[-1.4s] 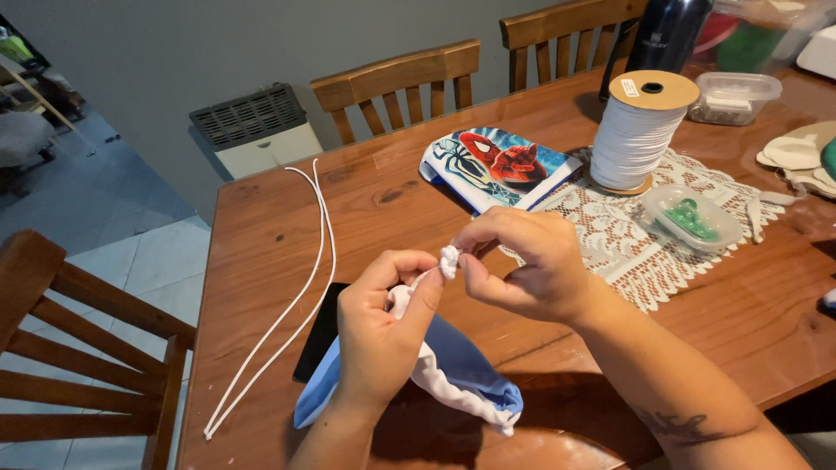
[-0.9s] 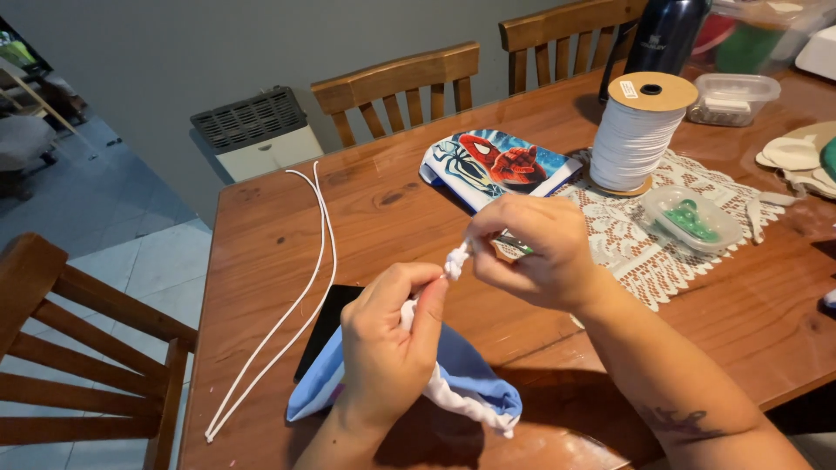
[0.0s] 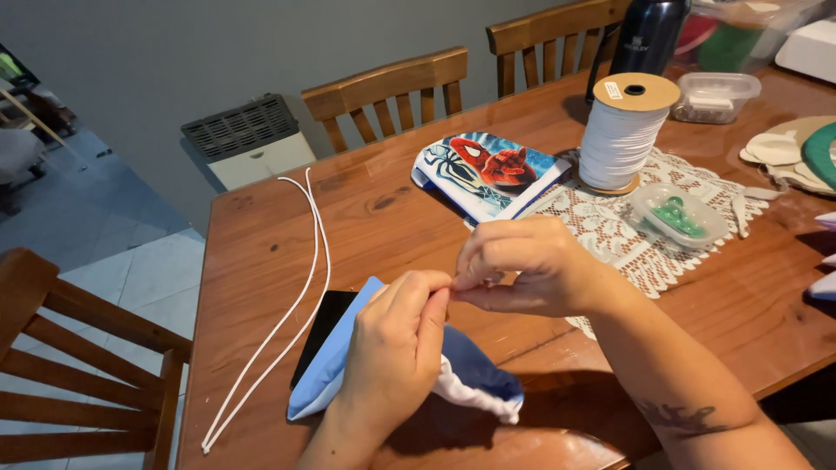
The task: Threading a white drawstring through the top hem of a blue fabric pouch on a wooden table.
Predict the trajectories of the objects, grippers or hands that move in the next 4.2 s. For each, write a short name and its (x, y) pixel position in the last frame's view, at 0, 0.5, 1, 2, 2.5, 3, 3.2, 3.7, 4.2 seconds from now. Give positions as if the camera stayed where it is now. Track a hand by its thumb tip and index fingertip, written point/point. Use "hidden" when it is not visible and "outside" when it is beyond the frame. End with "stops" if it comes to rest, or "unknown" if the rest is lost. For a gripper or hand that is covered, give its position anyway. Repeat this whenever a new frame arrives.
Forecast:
blue fabric pouch with white hem: (359, 346) (364, 343) (374, 360) (375, 372) (370, 371) (380, 374) (378, 379) (371, 376) (365, 383)
white knotted drawstring: (453, 281) (459, 332) (440, 369) (440, 395) (437, 379) (439, 409) (438, 419) (436, 393) (443, 393)
left hand: (441, 294)/(450, 291) (464, 339)/(458, 329) (433, 369)/(432, 377) (438, 402)/(429, 427) (453, 404)/(444, 407) (437, 401)/(433, 426) (431, 405)/(431, 435) (413, 394)/(419, 427) (443, 398)/(437, 400)
right hand: (453, 296)/(464, 288) (471, 324)/(482, 325) (448, 376)/(460, 366) (471, 398)/(482, 384) (457, 398)/(466, 381) (449, 411)/(449, 410) (450, 417)/(449, 412) (458, 393)/(450, 388) (450, 392)/(436, 362)

